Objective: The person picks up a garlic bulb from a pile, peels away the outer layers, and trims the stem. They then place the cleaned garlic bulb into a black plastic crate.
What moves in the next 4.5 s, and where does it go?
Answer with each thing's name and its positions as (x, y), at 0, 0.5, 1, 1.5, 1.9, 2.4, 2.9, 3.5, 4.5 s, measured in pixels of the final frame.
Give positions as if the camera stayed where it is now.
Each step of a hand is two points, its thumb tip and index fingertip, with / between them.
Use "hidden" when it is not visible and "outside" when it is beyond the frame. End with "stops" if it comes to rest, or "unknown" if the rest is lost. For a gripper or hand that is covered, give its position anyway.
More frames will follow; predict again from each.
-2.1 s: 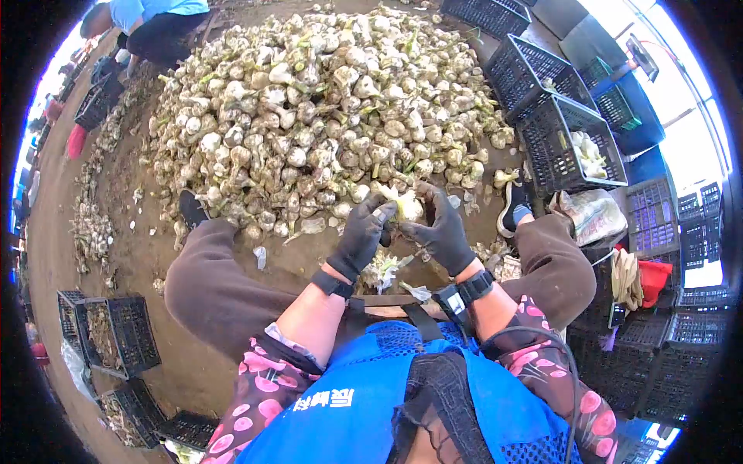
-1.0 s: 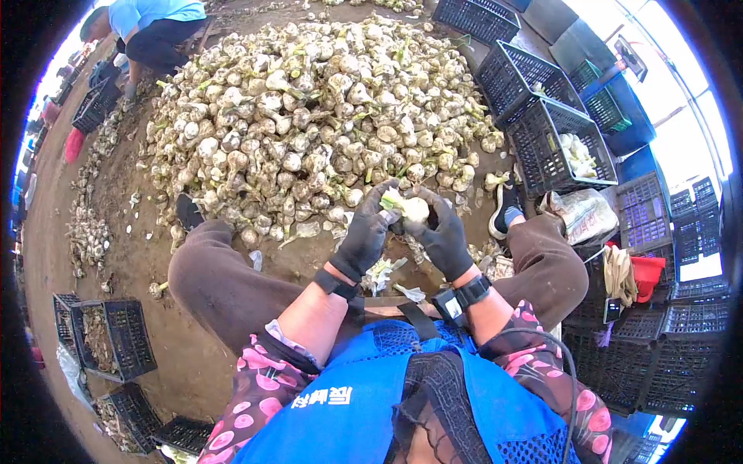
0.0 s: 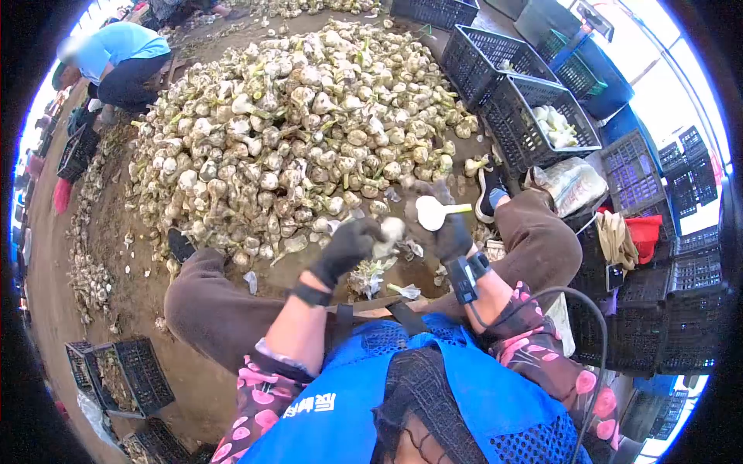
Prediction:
garlic bulb with green stem: (431, 212) (384, 221) (375, 219) (398, 230) (405, 231) (490, 48) hidden hidden hidden
left hand: (368, 245)/(374, 244) (388, 231)/(383, 208) (380, 238)/(373, 208) (404, 247)/(401, 205) (402, 245)/(403, 228) (419, 271)/(431, 264) (392, 254)/(404, 241) (374, 255)/(369, 253) (335, 202)/(350, 198)
right hand: (438, 186)/(410, 193) (394, 209)/(393, 208) (392, 222)/(399, 219) (412, 200)/(414, 200) (402, 226)/(397, 214) (375, 197)/(367, 182) (403, 293)/(393, 281) (376, 185)/(372, 175) (352, 220)/(358, 194)

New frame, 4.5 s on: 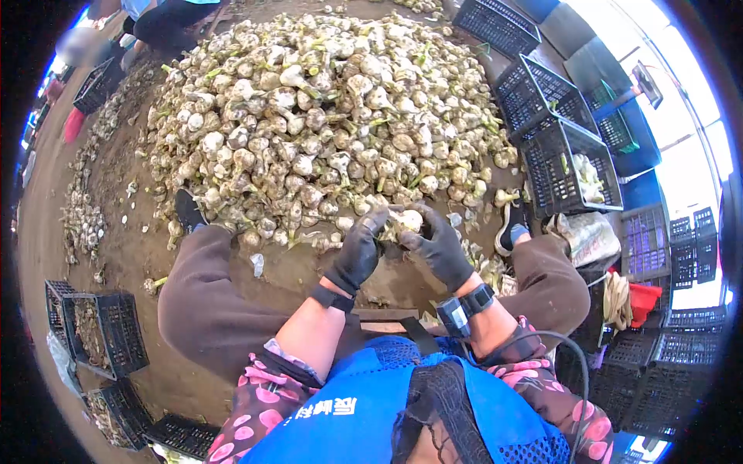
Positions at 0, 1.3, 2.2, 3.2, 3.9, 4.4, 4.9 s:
garlic bulb with green stem: (407, 220) (439, 232) (426, 235) (429, 234) (432, 242) (438, 252) (422, 234)
left hand: (385, 214)/(400, 212) (415, 247)/(435, 236) (428, 254)/(421, 217) (415, 235)/(422, 224) (425, 258)/(441, 224) (398, 241)/(408, 233) (424, 248)/(420, 222)
right hand: (401, 238)/(409, 210) (445, 240)/(430, 235) (438, 242)/(444, 229) (424, 254)/(440, 216) (455, 226)/(431, 220) (453, 238)/(438, 233) (440, 234)/(442, 219)

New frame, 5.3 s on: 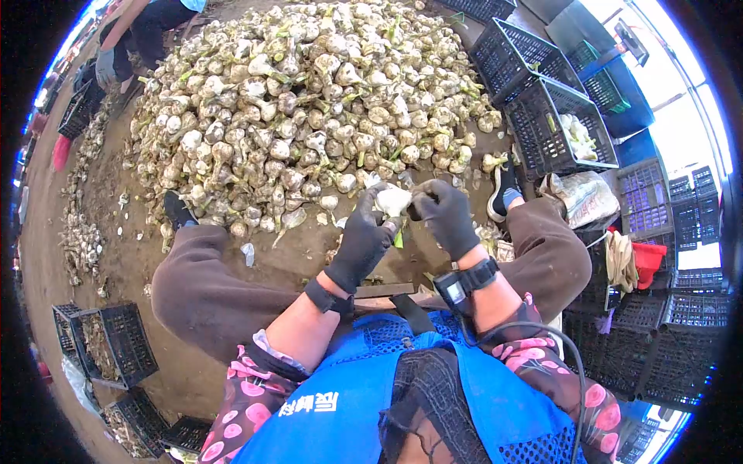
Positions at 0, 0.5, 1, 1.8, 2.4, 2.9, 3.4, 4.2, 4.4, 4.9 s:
garlic bulb with green stem: (394, 201) (407, 211) (403, 214) (410, 202) (408, 222) (415, 223) (528, 27) hidden hidden hidden
large garlic bulb with thick stem: hidden hidden hidden hidden hidden hidden hidden hidden (436, 102) (371, 178)
left hand: (399, 221)/(387, 187) (398, 234)/(409, 200) (398, 226)/(401, 208) (417, 220)/(416, 199) (400, 221)/(403, 213) (408, 234)/(411, 225) (390, 216)/(388, 204) (366, 201)/(366, 198) (367, 203)/(369, 198) (355, 167)/(360, 165)
right hand: (415, 198)/(421, 194) (420, 186)/(429, 182) (411, 212)/(411, 193) (402, 221)/(409, 174) (423, 209)/(426, 173) (411, 238)/(410, 204) (466, 115)/(459, 105) (430, 108)/(437, 87) (429, 105)/(448, 90) (371, 196)/(375, 154)

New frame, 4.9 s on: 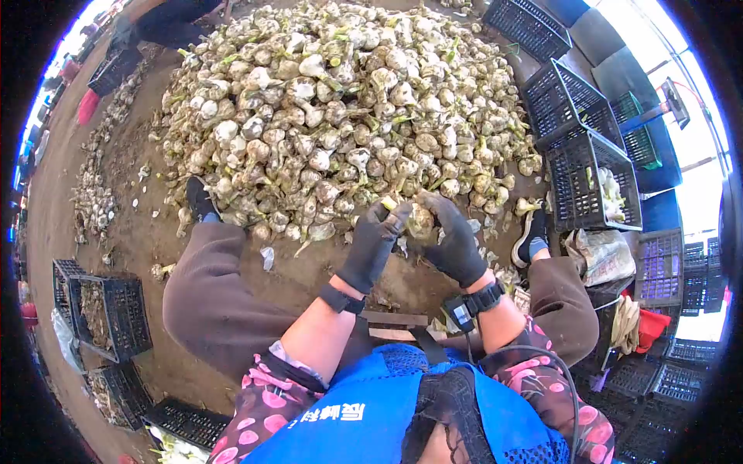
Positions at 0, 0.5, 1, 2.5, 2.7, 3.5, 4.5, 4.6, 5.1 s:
large garlic bulb with thick stem: (418, 220) (435, 245) (448, 246) (438, 242) (439, 246) (460, 258) (448, 250) (444, 246) (439, 250)
left hand: (406, 209)/(409, 204) (427, 240)/(429, 223) (435, 250)/(439, 227) (442, 263)/(439, 229) (431, 269)/(427, 227) (445, 286)/(461, 246) (434, 271)/(444, 267) (435, 272)/(447, 266) (431, 276)/(440, 279)
right hand: (414, 238)/(426, 196) (424, 265)/(448, 224) (434, 268)/(463, 224) (456, 247)/(453, 236) (439, 261)/(451, 263) (438, 243)/(441, 237) (467, 239)/(475, 230) (467, 237)/(471, 230) (433, 253)/(446, 239)

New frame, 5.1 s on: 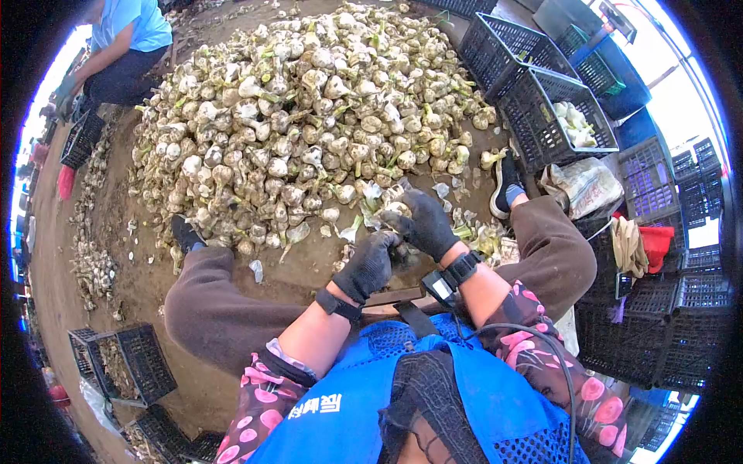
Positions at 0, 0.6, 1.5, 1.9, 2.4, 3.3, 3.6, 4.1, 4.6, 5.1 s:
large garlic bulb with thick stem: (395, 213) (406, 225) (405, 227) (403, 225) (401, 217) hidden hidden hidden hidden hidden
dirt-speckled garlic bulb: hidden hidden hidden hidden hidden (339, 264) (337, 270) (374, 171) (391, 204) (397, 211)
small brownish garlic bulb: hidden hidden hidden hidden hidden (307, 271) (307, 265) (355, 116) hidden hidden
left hand: (396, 241)/(407, 241) (391, 241)/(403, 246) (392, 247)/(409, 245) (397, 251)/(407, 252) (395, 243)/(409, 232) (188, 217)/(189, 198) (225, 209)/(227, 192) (280, 207)/(283, 193) (369, 204)/(378, 192) (385, 217)/(386, 198)
right hand: (387, 216)/(398, 201) (404, 202)/(408, 208) (433, 199)/(433, 197) (419, 225)/(420, 213) (426, 215)/(434, 215) (369, 209)/(366, 197) (350, 287)/(341, 285) (383, 157)/(379, 154) (391, 213)/(392, 188) (387, 234)/(404, 189)

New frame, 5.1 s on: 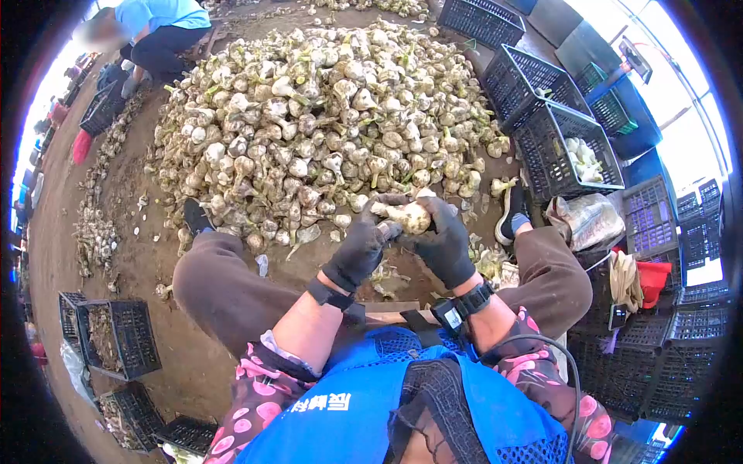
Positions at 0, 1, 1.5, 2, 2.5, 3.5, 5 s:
dirt-speckled garlic bulb: (413, 217) (433, 214) (419, 216) (418, 215) (419, 228) (430, 224) (401, 227)
left hand: (401, 222)/(403, 205) (403, 246)/(411, 228) (412, 218)/(413, 210) (400, 222)/(406, 200) (409, 239)/(431, 213) (401, 227)/(407, 226) (403, 242)/(403, 215)
right hand: (400, 239)/(421, 199) (446, 207)/(435, 197) (417, 233)/(428, 200) (415, 229)/(430, 201) (437, 211)/(428, 207) (443, 213)/(426, 211) (411, 229)/(419, 225)

